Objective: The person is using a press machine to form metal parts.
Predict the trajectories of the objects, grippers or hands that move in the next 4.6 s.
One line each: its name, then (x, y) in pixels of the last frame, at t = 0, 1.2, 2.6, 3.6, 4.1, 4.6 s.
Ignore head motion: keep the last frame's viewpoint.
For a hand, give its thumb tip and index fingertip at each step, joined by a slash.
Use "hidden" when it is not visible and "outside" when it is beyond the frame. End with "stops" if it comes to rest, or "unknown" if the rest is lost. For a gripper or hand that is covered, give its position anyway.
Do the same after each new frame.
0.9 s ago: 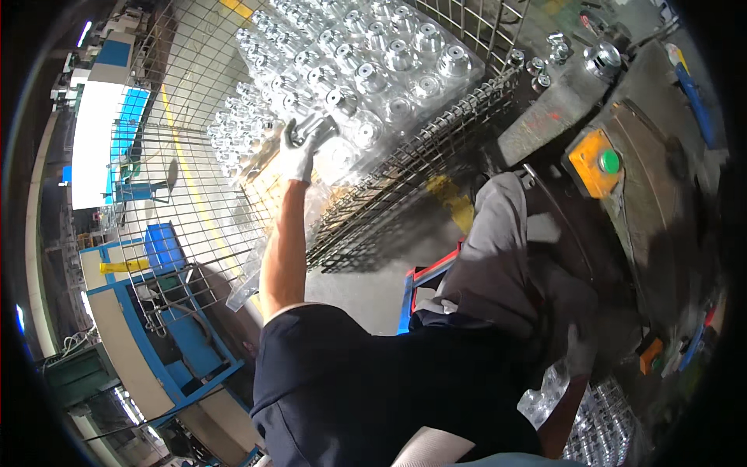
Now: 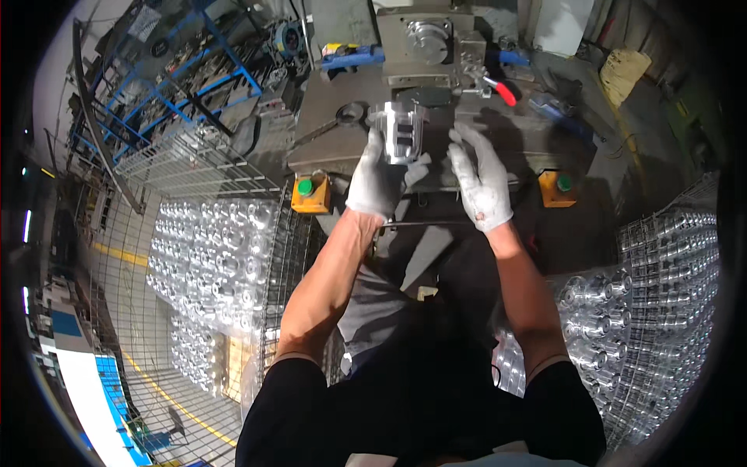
shiny cylindrical metal housing: (400, 131) (428, 40) (428, 43) (428, 43) (439, 34) (422, 74)
red-handled toggle clamp: (495, 88) (489, 72) (499, 86) stops
left hand: (375, 133)/(404, 122) (422, 38)/(435, 52) (383, 181)/(357, 148) (384, 175)/(363, 148) (267, 273)/(259, 268) (230, 291)/(218, 289)
right hand: (451, 153)/(454, 133) (506, 38)/(499, 51) (490, 164)/(507, 140) (453, 105)/(457, 104) (436, 27)/(428, 23) (425, 79)/(435, 84)

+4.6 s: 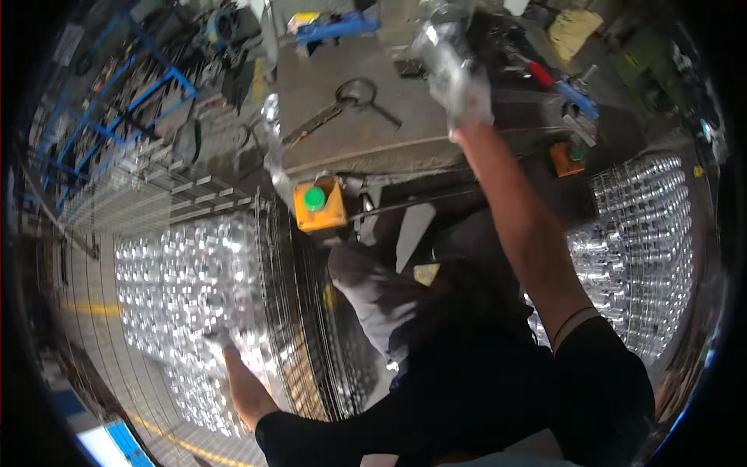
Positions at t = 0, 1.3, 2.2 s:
shiny cylindrical metal housing: (442, 44) (455, 81) (561, 216)
shiny cylindrical metal housing: (216, 320) (354, 292) (382, 270)
left hand: (220, 327)/(206, 328) (328, 298)/(340, 279) (407, 277)/(401, 257)
right hand: (444, 50)/(449, 56) (446, 94)/(455, 74) (544, 229)/(552, 206)

